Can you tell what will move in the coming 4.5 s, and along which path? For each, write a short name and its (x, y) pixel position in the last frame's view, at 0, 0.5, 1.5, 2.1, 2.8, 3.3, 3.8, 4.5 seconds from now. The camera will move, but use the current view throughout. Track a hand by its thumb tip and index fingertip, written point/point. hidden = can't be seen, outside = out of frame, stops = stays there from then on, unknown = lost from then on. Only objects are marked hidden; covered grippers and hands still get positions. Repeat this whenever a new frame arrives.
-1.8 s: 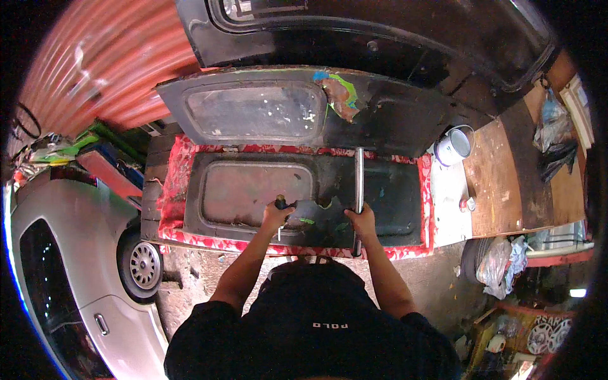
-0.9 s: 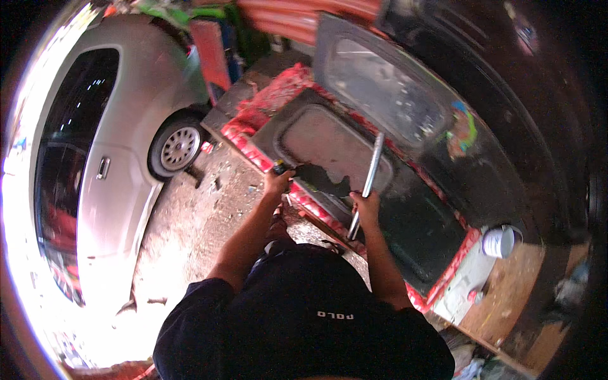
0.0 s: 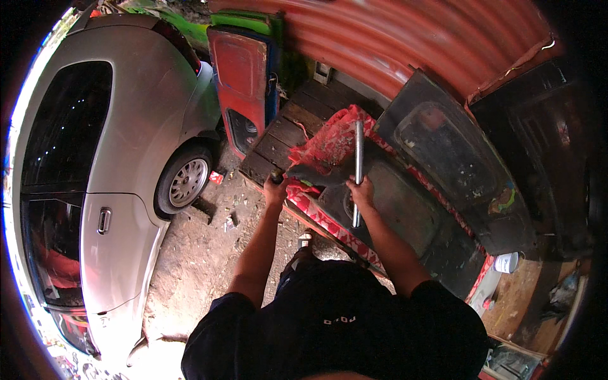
chrome metal tube: (358, 171) (390, 210) (435, 293) (458, 289) (466, 283) (469, 277) (509, 244) (520, 232)
dark-handled chisel: (275, 179) (294, 182) (397, 226) (437, 209) (500, 177) (509, 175) (510, 179) (510, 181)
left hand: (289, 178)/(283, 174) (303, 180)/(298, 175) (400, 229)/(396, 214) (439, 211)/(436, 196) (504, 186)/(500, 169) (511, 187)/(511, 168) (507, 190)/(513, 172) (508, 192)/(515, 174)
right hand: (347, 182)/(352, 179) (379, 220)/(386, 220) (425, 296)/(427, 298) (446, 295)/(451, 294) (455, 292)/(460, 290) (460, 286)/(464, 283) (499, 260)/(509, 252) (511, 244)/(524, 234)

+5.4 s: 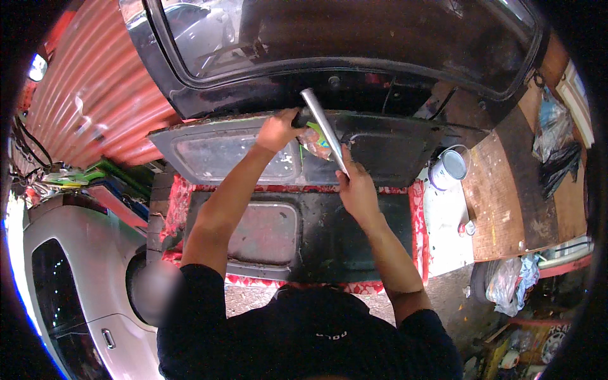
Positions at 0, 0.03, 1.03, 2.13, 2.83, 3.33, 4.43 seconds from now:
chrome metal tube: (334, 147) (339, 148) (346, 137) (339, 147) (323, 142) (347, 151) (361, 156)
dark-handled chisel: (301, 119) (299, 119) (291, 115) (288, 112) (294, 123) (290, 113) (309, 114)
left hand: (305, 132)/(298, 108) (305, 133)/(296, 109) (305, 124)/(289, 106) (302, 121)/(287, 105) (300, 133)/(289, 118) (303, 122)/(290, 108) (313, 132)/(313, 106)
right hand: (342, 173)/(351, 143) (344, 173)/(354, 144) (345, 175)/(361, 144) (341, 179)/(352, 148) (333, 176)/(337, 144) (346, 179)/(358, 150) (356, 182)/(371, 155)

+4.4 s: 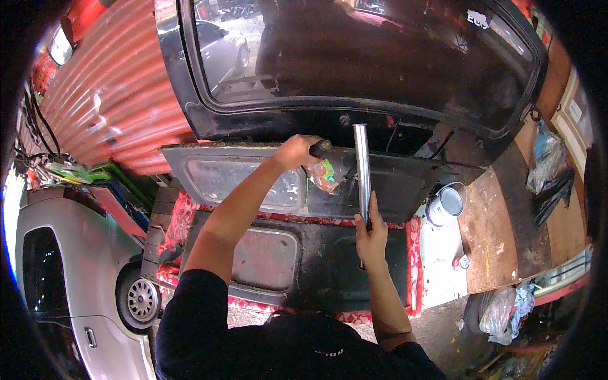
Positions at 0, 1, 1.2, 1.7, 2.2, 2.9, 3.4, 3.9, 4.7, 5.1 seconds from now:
chrome metal tube: (364, 192) (366, 199) (362, 199) (359, 193) (358, 198) (329, 165) (364, 199) (368, 210) (352, 187) (353, 193)
dark-handled chisel: (318, 149) (308, 146) (305, 147) (301, 141) (291, 145) (299, 147) (300, 161) (309, 160) (312, 168) (313, 172)
left hand: (321, 166)/(323, 142) (312, 159)/(307, 138) (311, 162)/(308, 141) (313, 153)/(302, 135) (304, 152)/(290, 139) (310, 153)/(295, 143) (315, 167)/(301, 155) (323, 172)/(309, 154) (320, 175)/(310, 159) (323, 176)/(312, 163)
right hand: (358, 217)/(373, 192) (357, 222)/(372, 200) (356, 220)/(371, 196) (355, 217)/(369, 191) (354, 221)/(367, 195) (335, 196)/(342, 164) (361, 222)/(373, 197) (365, 229)/(376, 206) (355, 212)/(361, 183) (356, 213)/(362, 185)

